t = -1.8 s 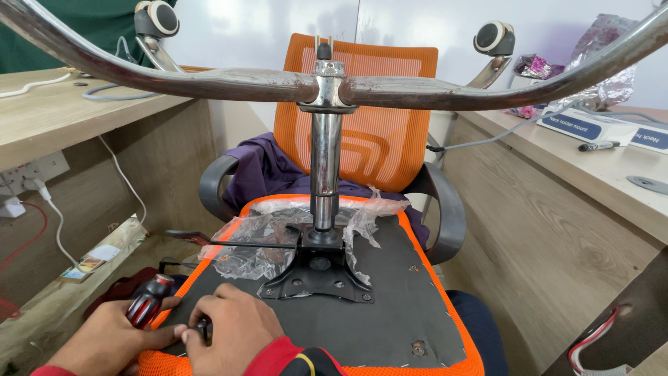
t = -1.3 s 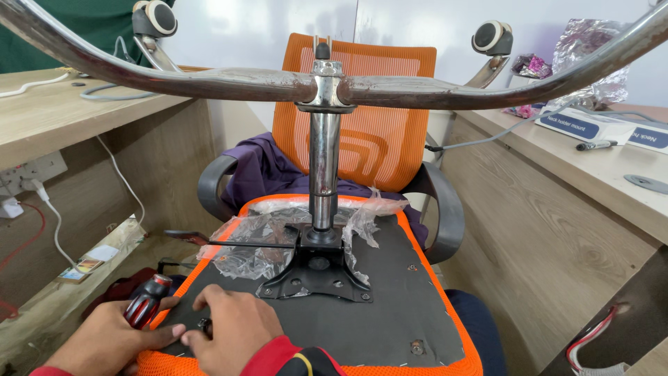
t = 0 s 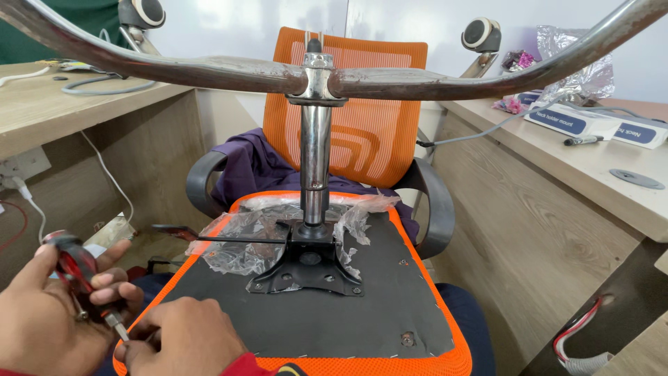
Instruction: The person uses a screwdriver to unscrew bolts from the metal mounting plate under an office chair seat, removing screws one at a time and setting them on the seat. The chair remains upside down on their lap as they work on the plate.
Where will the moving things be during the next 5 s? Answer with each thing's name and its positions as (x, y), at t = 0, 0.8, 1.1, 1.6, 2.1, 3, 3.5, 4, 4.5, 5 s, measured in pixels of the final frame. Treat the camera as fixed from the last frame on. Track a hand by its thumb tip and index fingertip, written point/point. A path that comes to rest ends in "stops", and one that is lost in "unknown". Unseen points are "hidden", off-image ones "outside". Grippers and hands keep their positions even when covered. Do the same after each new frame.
red and black screwdriver: (86, 282) (258, 203) (247, 224) (238, 222) (207, 230) (210, 230) (206, 227) (207, 223) (210, 223) (193, 230)
left hand: (52, 248)/(124, 247) (189, 302)/(195, 293) (197, 339)/(192, 321) (195, 336)/(188, 321) (194, 334)/(185, 321) (198, 332)/(192, 321) (205, 330)/(191, 325) (192, 333)/(189, 312) (199, 337)/(189, 329) (197, 332)/(184, 326)
right hand: (132, 357)/(139, 343) (231, 244)/(227, 237) (218, 272)/(217, 265) (209, 278)/(211, 271) (187, 287)/(202, 281) (198, 285)/(186, 267) (194, 280)/(204, 273) (186, 287)/(190, 274) (199, 281)/(188, 270) (195, 288)/(180, 275)

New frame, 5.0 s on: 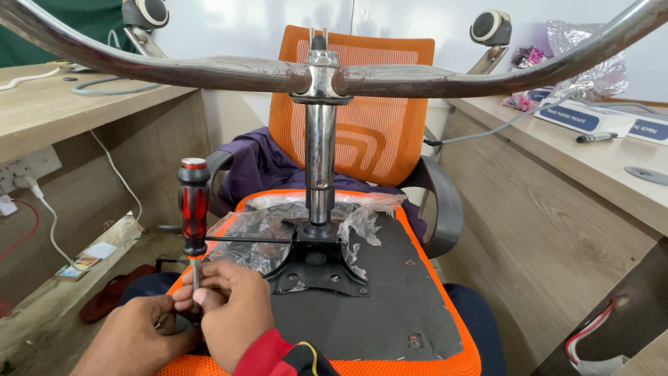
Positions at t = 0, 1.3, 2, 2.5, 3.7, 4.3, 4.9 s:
red and black screwdriver: (194, 231) (199, 230) (195, 231) (201, 225) (190, 229) (197, 232) (215, 229)
left hand: (199, 334)/(186, 328) (194, 336)/(183, 330) (201, 338)/(207, 326) (202, 330)/(198, 318) (195, 331)/(190, 328) (200, 328)/(184, 326) (206, 331)/(200, 322)
right hand: (196, 290)/(181, 277) (188, 293)/(199, 283) (187, 296)/(202, 286) (197, 289)/(198, 280) (188, 288)/(187, 277) (177, 293)/(202, 286) (200, 290)/(199, 282)

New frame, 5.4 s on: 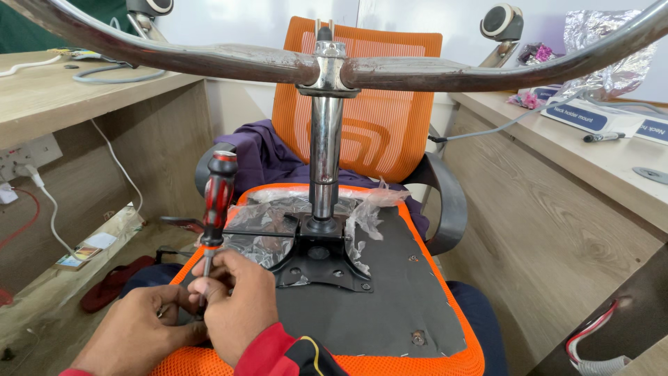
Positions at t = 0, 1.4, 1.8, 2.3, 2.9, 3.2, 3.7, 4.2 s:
red and black screwdriver: (214, 222) (186, 227) (187, 226) (195, 230) (204, 205) (183, 219) (186, 215) (186, 222)
left hand: (201, 331)/(188, 317) (195, 325)/(176, 330) (198, 315)/(199, 309) (212, 310)/(199, 315) (201, 316)/(194, 308) (211, 311)/(199, 313) stops
right hand: (200, 284)/(196, 276) (184, 287)/(193, 287) (175, 288)/(196, 285) (180, 225)/(171, 177) (177, 216)/(207, 199) (166, 210)/(171, 184) (164, 211)/(166, 198) (176, 217)/(183, 187)

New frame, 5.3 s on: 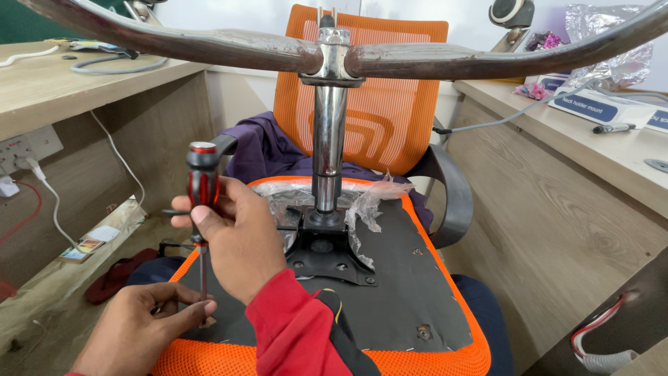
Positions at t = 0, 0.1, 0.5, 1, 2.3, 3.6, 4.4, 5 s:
red and black screwdriver: (201, 214) (194, 214) (202, 212) (201, 211) (206, 212) (183, 213) (193, 215) (172, 218)
right hand: (187, 205)/(188, 185) (172, 220)/(188, 193) (175, 216)/(191, 181) (179, 209)/(181, 180) (177, 230)/(210, 193) (166, 228)/(184, 188) (167, 231)/(192, 204) (184, 223)/(191, 176)

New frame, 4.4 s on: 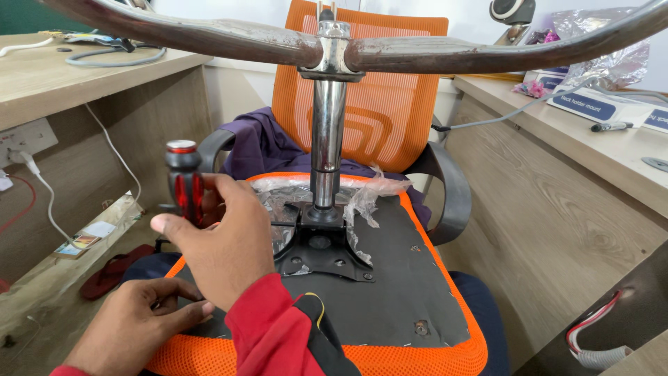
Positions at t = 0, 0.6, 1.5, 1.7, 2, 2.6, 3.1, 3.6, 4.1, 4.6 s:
red and black screwdriver: (190, 210) (169, 214) (182, 214) (199, 210) (206, 210) (209, 213) (205, 213) (209, 218) (207, 224) (181, 224)
left hand: (211, 307)/(205, 305) (207, 308)/(199, 312) (200, 258)/(199, 253) (205, 273)/(200, 267) (210, 265)/(204, 269) (211, 269)/(201, 267) (210, 267)/(198, 269) (182, 312)/(197, 287) (198, 331)/(201, 308) (204, 320)/(210, 295)
right hand: (163, 226)/(189, 199) (180, 218)/(188, 171) (162, 229)/(192, 127) (174, 223)/(207, 147) (198, 207)/(207, 152) (183, 222)/(219, 183) (191, 214)/(196, 180) (199, 264)/(187, 231) (193, 280)/(178, 264) (192, 282)/(182, 266)

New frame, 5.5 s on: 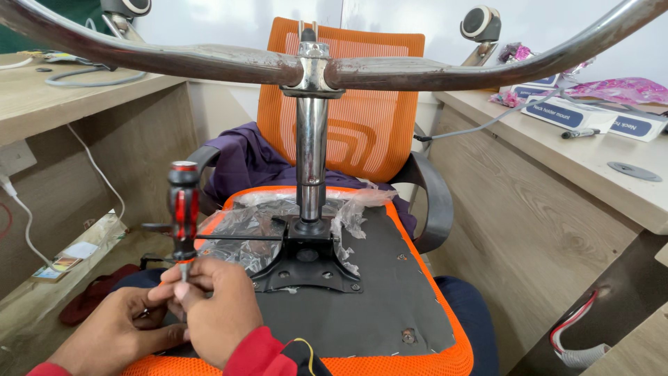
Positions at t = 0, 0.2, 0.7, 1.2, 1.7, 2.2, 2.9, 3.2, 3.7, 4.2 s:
red and black screwdriver: (184, 236) (164, 241) (192, 235) (193, 234) (186, 235) (193, 234) (190, 236) (182, 237) (176, 241) (170, 244)
right hand: (170, 284)/(165, 286) (164, 294)/(174, 282) (181, 291)/(194, 283) (186, 298)/(184, 275) (176, 284)/(166, 277) (188, 285)/(177, 273) (175, 291)/(171, 285) (188, 286)/(173, 281) (184, 291)/(174, 286) (174, 292)/(168, 292)

